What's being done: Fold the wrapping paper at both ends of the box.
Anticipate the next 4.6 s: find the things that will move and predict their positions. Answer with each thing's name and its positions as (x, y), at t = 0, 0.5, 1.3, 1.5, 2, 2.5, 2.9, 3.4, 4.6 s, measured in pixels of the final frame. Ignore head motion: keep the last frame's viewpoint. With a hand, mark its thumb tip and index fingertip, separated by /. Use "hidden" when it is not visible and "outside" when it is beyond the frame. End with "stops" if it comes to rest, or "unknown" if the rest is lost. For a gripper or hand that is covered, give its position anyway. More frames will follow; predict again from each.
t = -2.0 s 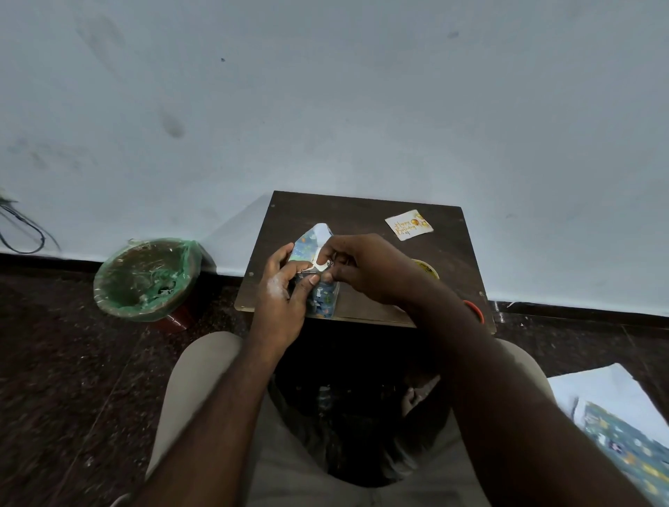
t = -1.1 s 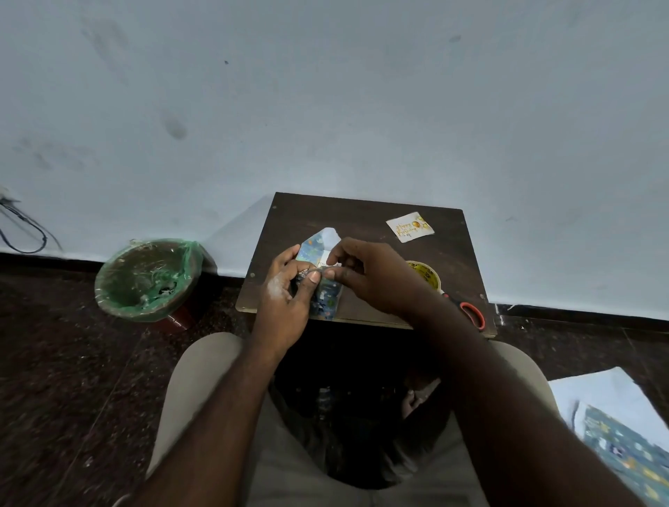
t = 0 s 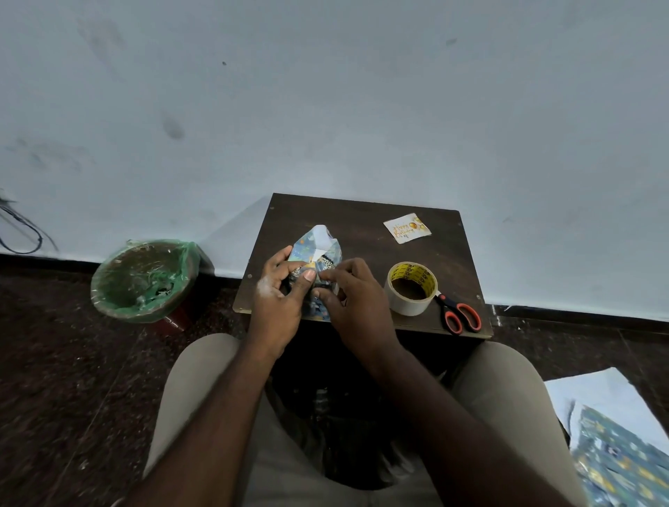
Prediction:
right hand: (318, 288)/(321, 271) (330, 283)/(333, 274) (328, 284)/(329, 267) (330, 282)/(324, 261) (321, 285)/(322, 261) (321, 277)/(319, 269) (318, 280)/(322, 270) (320, 274)/(317, 276) (323, 276)/(320, 277)

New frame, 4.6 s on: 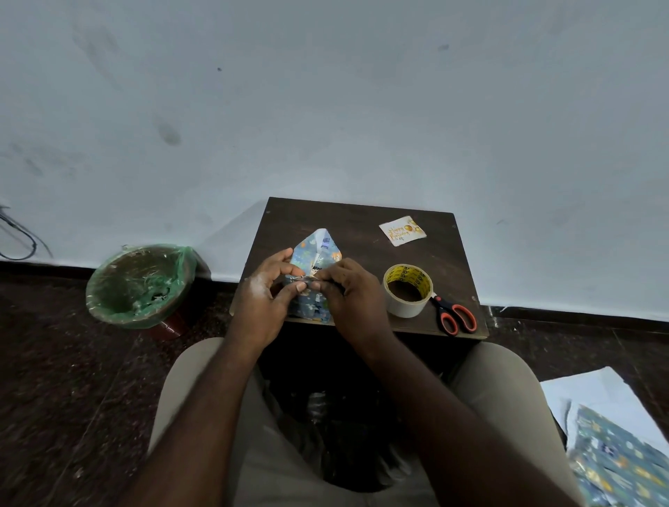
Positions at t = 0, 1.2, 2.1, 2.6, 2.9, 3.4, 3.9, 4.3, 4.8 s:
left hand: (305, 283)/(306, 272) (303, 286)/(311, 274) (305, 277)/(307, 278) (298, 271)/(306, 277) (282, 264)/(302, 267) (305, 271)/(307, 279) stops

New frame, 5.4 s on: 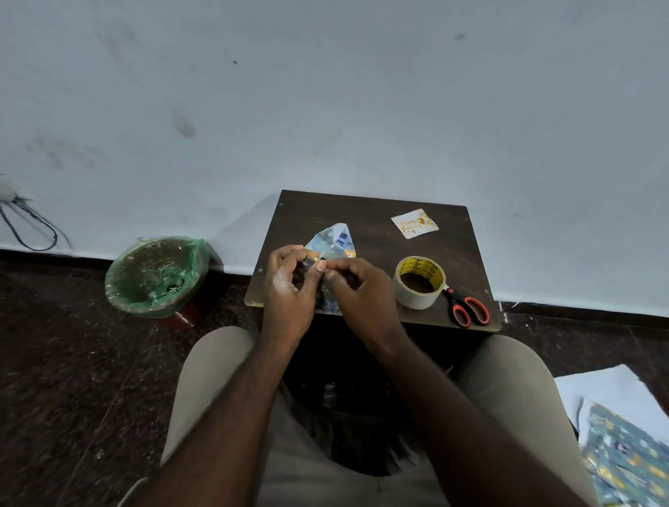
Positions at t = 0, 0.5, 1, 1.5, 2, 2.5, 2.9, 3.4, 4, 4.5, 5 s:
left hand: (319, 263)/(315, 255) (325, 267)/(311, 242) (319, 267)/(285, 242) (324, 267)/(306, 241) (323, 267)/(308, 240) (330, 258)/(303, 244) (333, 255)/(309, 243) (334, 256)/(311, 240) (329, 256)/(322, 256) (330, 268)/(326, 250) (316, 264)/(317, 257)
right hand: (333, 271)/(326, 262) (335, 258)/(343, 258) (341, 252)/(343, 263) (342, 252)/(343, 260) (346, 254)/(344, 261) (342, 254)/(341, 268) (347, 247)/(353, 278) (352, 238)/(355, 271) (350, 257)/(343, 225) (343, 260)/(340, 248) (335, 262)/(337, 259)

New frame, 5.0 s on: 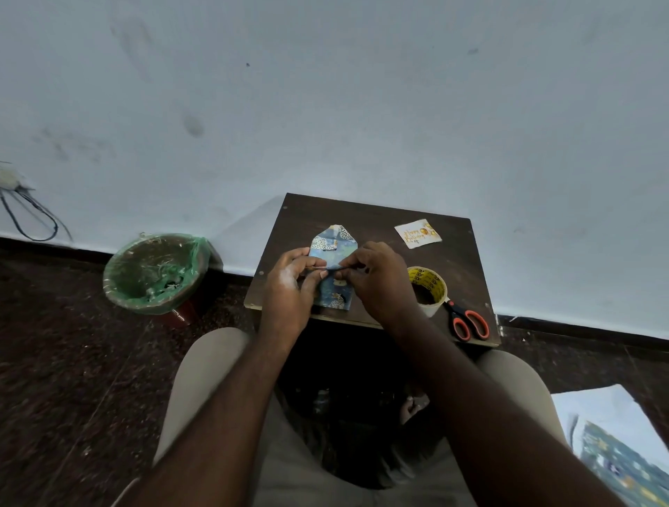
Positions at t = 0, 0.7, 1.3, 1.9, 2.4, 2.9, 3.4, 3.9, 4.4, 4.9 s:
left hand: (319, 271)/(320, 263) (319, 267)/(320, 263) (323, 263)/(330, 258) (330, 267)/(332, 264) (325, 264)/(326, 265) (327, 261)/(327, 259) (331, 257)/(331, 242) (335, 253)/(332, 233) (332, 259)/(329, 236) (325, 258)/(327, 235)
right hand: (339, 269)/(340, 266) (338, 268)/(341, 269) (342, 265)/(337, 266) (344, 270)/(338, 267) (337, 273)/(335, 258) (342, 274)/(339, 238) (339, 266)/(335, 247) (343, 261)/(336, 248) (341, 265)/(343, 250) (341, 257)/(338, 258)

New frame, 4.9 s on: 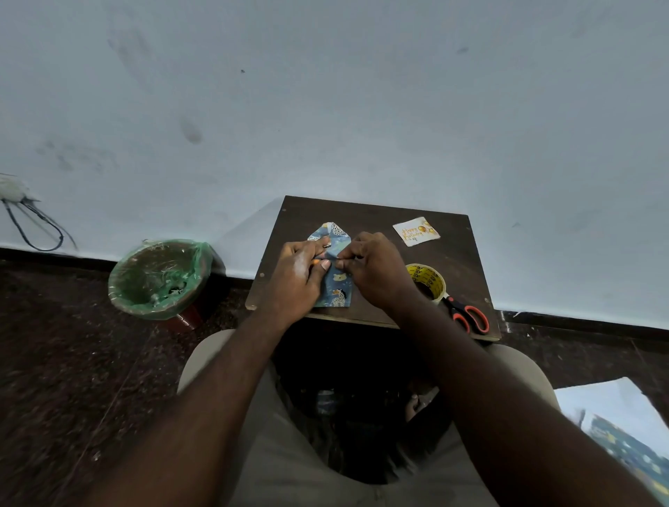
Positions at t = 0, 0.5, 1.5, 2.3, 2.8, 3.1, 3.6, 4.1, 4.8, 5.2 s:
left hand: (322, 258)/(325, 235) (325, 252)/(327, 241) (330, 245)/(319, 248) (334, 256)/(328, 250) (336, 257)/(328, 247) (332, 258)/(324, 250) (330, 254)/(330, 252) (316, 264)/(312, 255) (316, 264)/(317, 266) (304, 244)/(307, 251)
right hand: (338, 256)/(336, 257) (339, 258)/(334, 260) (345, 262)/(341, 265) (350, 266)/(346, 264) (350, 267)/(352, 268) (347, 264)/(343, 267) (338, 262)/(337, 266) (337, 257)/(339, 262) (338, 260)/(338, 265) (343, 260)/(340, 261)

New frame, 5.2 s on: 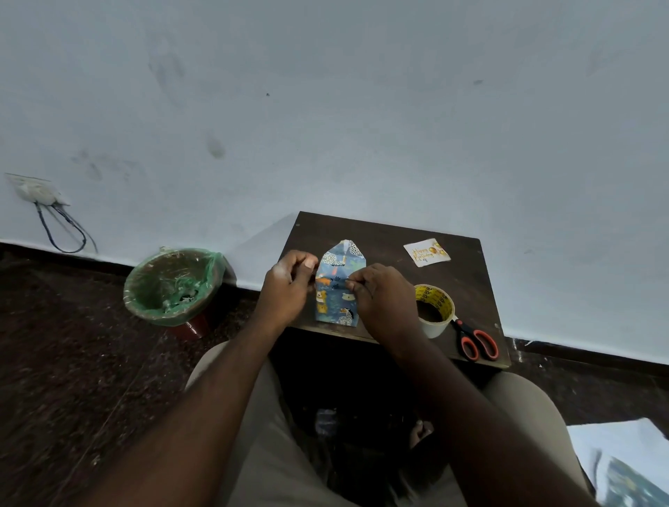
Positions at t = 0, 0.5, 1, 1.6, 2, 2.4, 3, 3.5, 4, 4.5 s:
small box wrapped in blue patterned paper: (340, 285) (340, 289) (338, 297) (337, 301) (339, 300) stops
left hand: (316, 259)/(318, 266) (342, 262)/(349, 262) (330, 280)/(341, 270) (327, 278)/(338, 279) (334, 278)/(329, 273) (333, 277)/(328, 274) (339, 288)/(343, 273) (342, 292)/(342, 273) (340, 289)/(341, 274) (332, 273)/(340, 274)
right hand: (353, 277)/(350, 277) (365, 260)/(360, 279) (358, 273)/(347, 268) (362, 280)/(346, 274) (346, 286)/(346, 277) (350, 280)/(358, 260) (346, 285)/(348, 271) (359, 271)/(343, 287) (348, 272)/(340, 273) (351, 272)/(338, 277)

